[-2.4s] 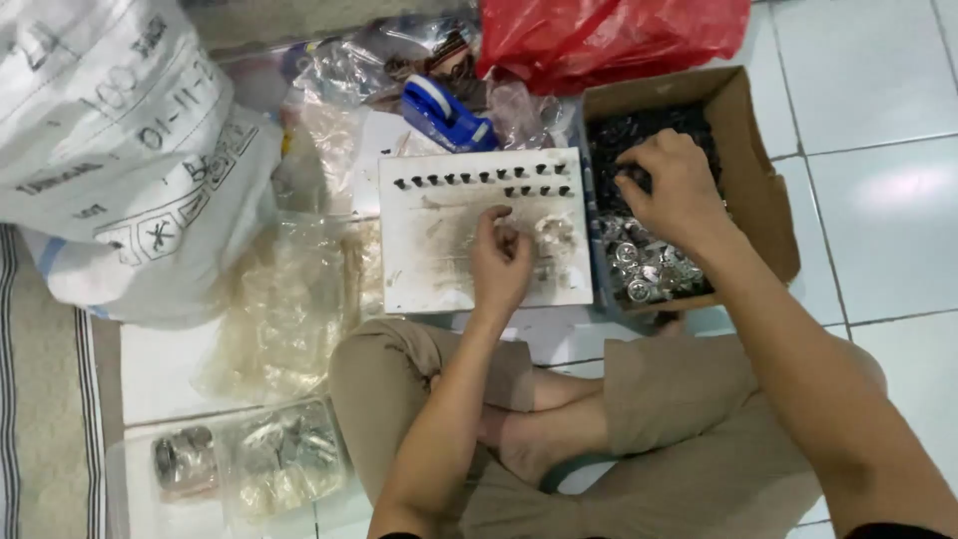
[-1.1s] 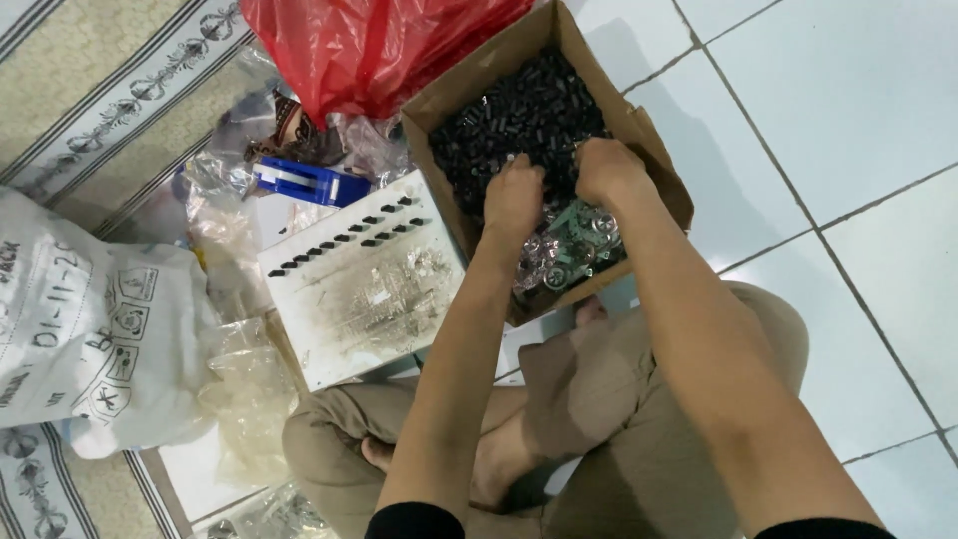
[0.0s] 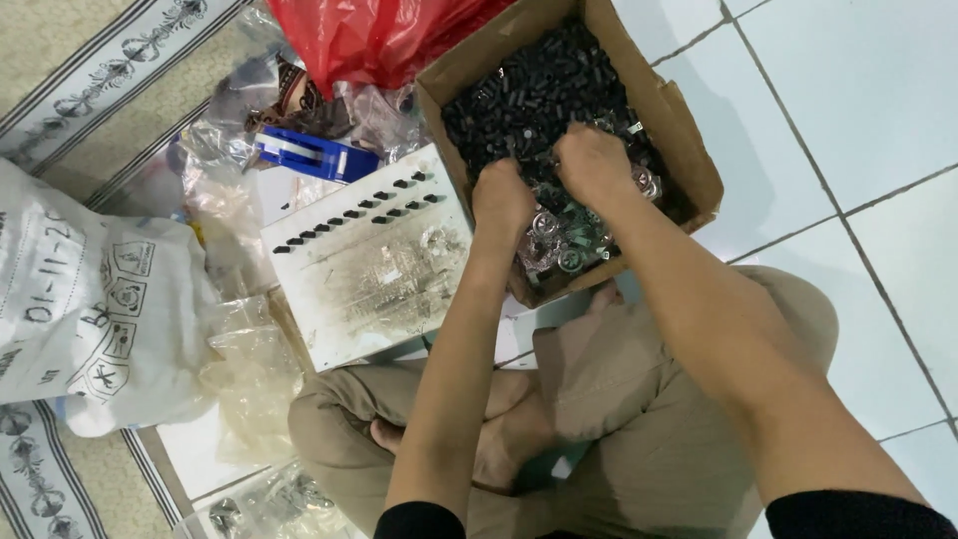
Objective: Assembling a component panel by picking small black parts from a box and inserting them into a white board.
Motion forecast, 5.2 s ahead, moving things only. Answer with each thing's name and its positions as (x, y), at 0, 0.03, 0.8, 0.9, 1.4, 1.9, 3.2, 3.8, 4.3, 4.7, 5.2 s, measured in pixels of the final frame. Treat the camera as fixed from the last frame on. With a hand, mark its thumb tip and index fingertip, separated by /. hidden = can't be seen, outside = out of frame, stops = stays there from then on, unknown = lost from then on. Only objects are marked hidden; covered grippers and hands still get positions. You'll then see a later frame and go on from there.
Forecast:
small black plastic part: hidden hidden hidden hidden hidden hidden hidden hidden (542, 132) (424, 275) (409, 285)
left hand: (519, 188)/(517, 179) (518, 187)/(518, 179) (520, 187)/(524, 185) (520, 187)/(523, 185) (521, 190)/(521, 185) (518, 186)/(521, 184) (519, 185)/(525, 180) (522, 182)/(528, 177) (490, 210)/(492, 190) (400, 296)/(400, 280) (409, 297)/(404, 281)
right hand: (567, 162)/(568, 164) (568, 161)/(569, 163) (553, 166)/(556, 157) (554, 170)/(557, 160) (584, 158)/(580, 160) (558, 180)/(548, 163) (557, 171)/(560, 161) (557, 161)/(556, 155) (537, 143)/(534, 139) (433, 284)/(427, 275) (421, 289)/(418, 285)

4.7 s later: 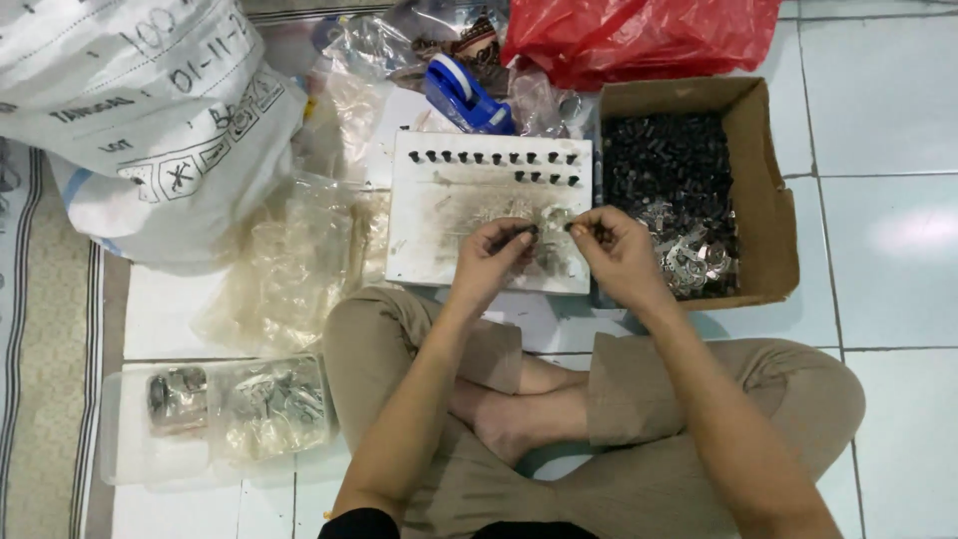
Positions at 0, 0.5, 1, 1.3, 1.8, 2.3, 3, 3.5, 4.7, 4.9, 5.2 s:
small black plastic part: (570, 226) (543, 232) (550, 236) (552, 231) (555, 226) (553, 227) (495, 175) (497, 172) (527, 181) stops
left hand: (528, 237)/(529, 227) (536, 242)/(535, 228) (541, 243)/(544, 231) (543, 236)/(546, 225) (544, 232)/(545, 220) (543, 230)/(547, 219) (489, 217)/(474, 182) (498, 213)/(484, 180) (655, 244)/(660, 236) (666, 219)/(665, 201) (685, 200)/(674, 185)
right hand: (575, 237)/(571, 228) (552, 240)/(550, 236) (557, 247)/(556, 240) (558, 237)/(554, 233) (563, 234)/(561, 231) (560, 239)/(556, 233) (497, 185)/(496, 175) (500, 180)/(500, 170) (687, 247)/(693, 239) (695, 239)/(693, 229) (701, 236)/(699, 230)

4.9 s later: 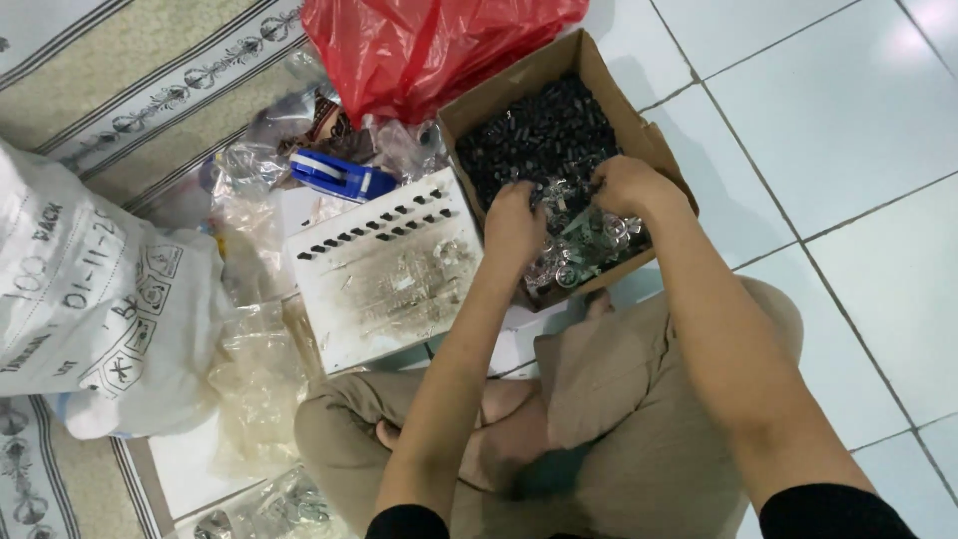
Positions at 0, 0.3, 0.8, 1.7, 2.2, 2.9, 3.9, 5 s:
small black plastic part: hidden hidden hidden hidden hidden hidden (560, 179) (458, 278)
left hand: (537, 208)/(531, 189) (563, 171)/(549, 160) (525, 181)/(520, 185) (533, 241)/(529, 243) (533, 239)/(529, 237) (539, 231)/(536, 228) (537, 216)/(538, 205) (443, 299)/(439, 285)
right hand: (595, 201)/(594, 188) (594, 198)/(598, 188) (590, 187)/(594, 182) (558, 203)/(554, 197) (561, 194)/(561, 192) (538, 204)/(540, 197) (558, 180)/(557, 180) (458, 287)/(454, 281)

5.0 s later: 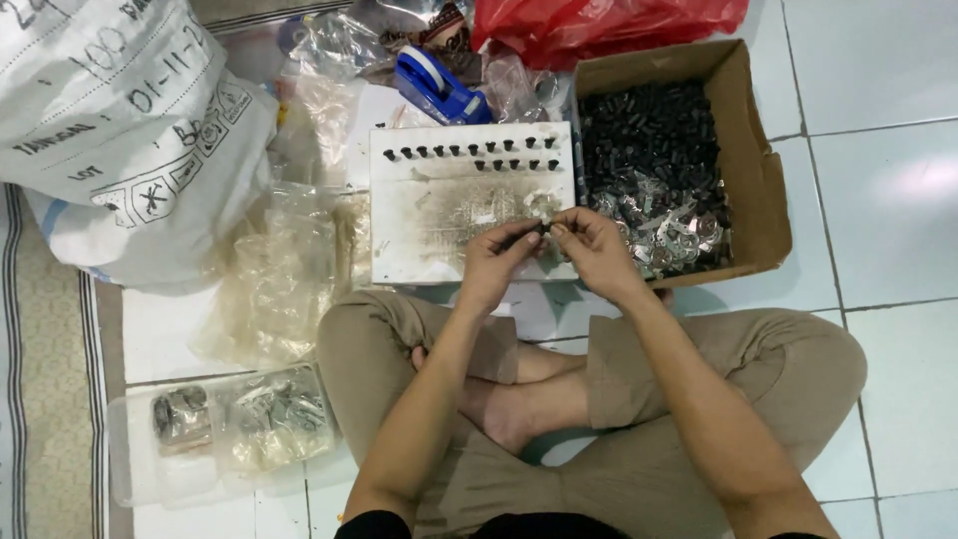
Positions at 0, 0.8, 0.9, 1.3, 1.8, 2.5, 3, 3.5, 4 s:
small black plastic part: (545, 226) (546, 232) (546, 230) (538, 218) (466, 167) stops
left hand: (538, 237)/(536, 223) (539, 236)/(541, 225) (540, 235)/(542, 224) (526, 225)/(527, 216) (466, 212)/(441, 171) (478, 209)/(457, 174) (481, 197)/(468, 194) (615, 239)/(626, 227) (625, 157)/(630, 154)
right hand: (553, 232)/(549, 225) (547, 240)/(543, 238) (549, 235)/(542, 236) (537, 230)/(541, 216) (464, 172)/(462, 166) (470, 174)/(465, 161) (562, 145)/(570, 124) (685, 208)/(695, 202) (675, 189)/(674, 183)

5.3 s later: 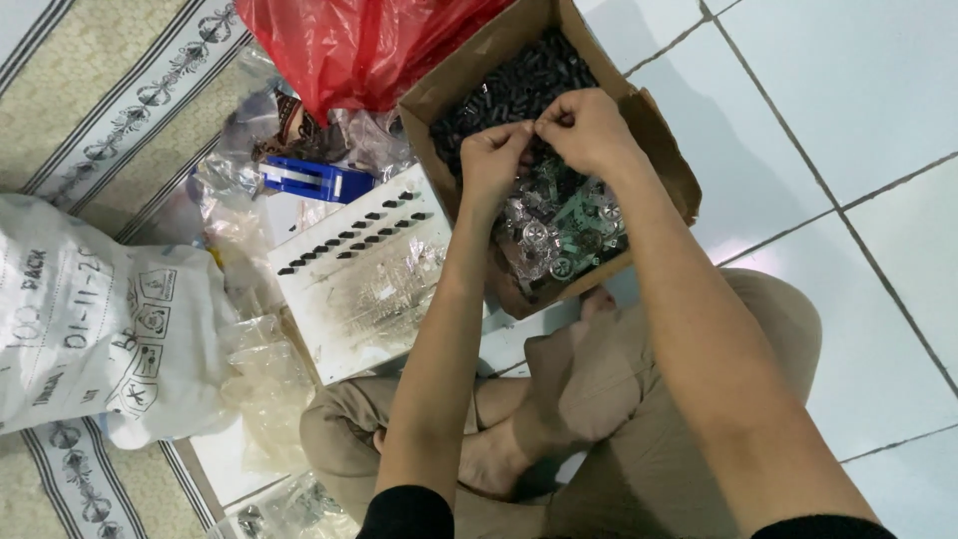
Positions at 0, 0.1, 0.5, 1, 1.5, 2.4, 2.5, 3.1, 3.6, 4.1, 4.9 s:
small black plastic part: hidden hidden hidden hidden hidden hidden hidden hidden (503, 124) (368, 267) (364, 276)
left hand: (526, 126)/(533, 132) (525, 137)/(533, 139) (518, 170)/(520, 156) (524, 145)/(521, 122) (545, 155)/(548, 145) (547, 151)/(541, 150) (544, 150)/(542, 151) (530, 176)/(530, 172) (407, 286)/(404, 270) (339, 303)/(336, 288) (339, 303)/(331, 293)
right hand: (545, 130)/(548, 134) (550, 124)/(551, 130) (561, 127)/(563, 132) (594, 143)/(598, 154) (590, 143)/(594, 150) (557, 149)/(568, 152) (561, 152)/(572, 152) (561, 138)/(568, 150) (487, 150)/(490, 141) (359, 286)/(355, 282) (359, 293)/(357, 288)

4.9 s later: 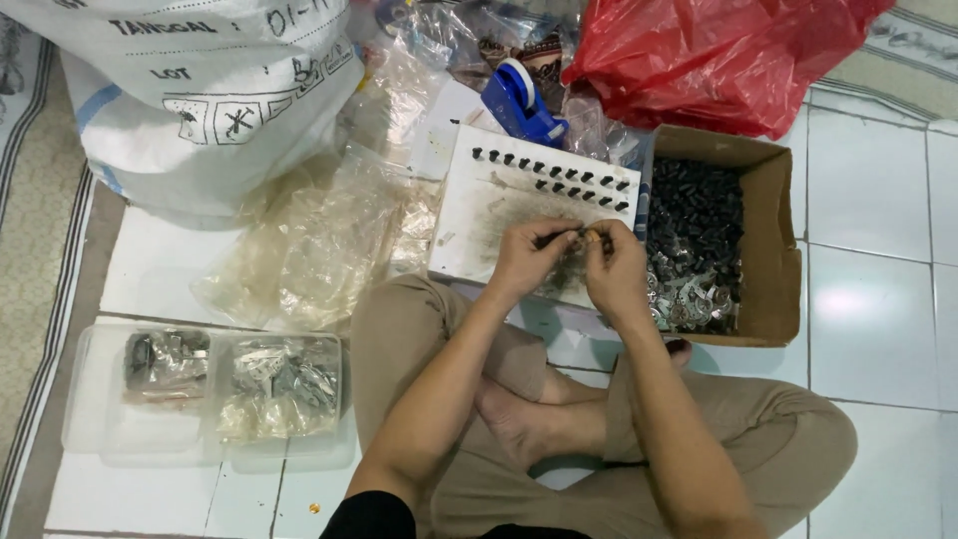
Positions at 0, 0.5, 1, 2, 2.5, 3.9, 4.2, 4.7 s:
small black plastic part: (581, 232) (585, 230) (543, 191) (528, 184) stops
left hand: (571, 234)/(578, 222) (574, 233)/(582, 223) (523, 214)/(515, 187) (539, 205)/(533, 206) (614, 243)/(614, 225) (700, 234)/(681, 233) (680, 245)/(675, 242) (680, 243)/(672, 235)
right hand: (591, 239)/(586, 235) (593, 237)/(588, 235) (548, 193)/(549, 187) (545, 177)/(562, 171) (727, 266)/(732, 254) (710, 273)/(711, 268) (686, 275)/(675, 267) (685, 269)/(679, 276)

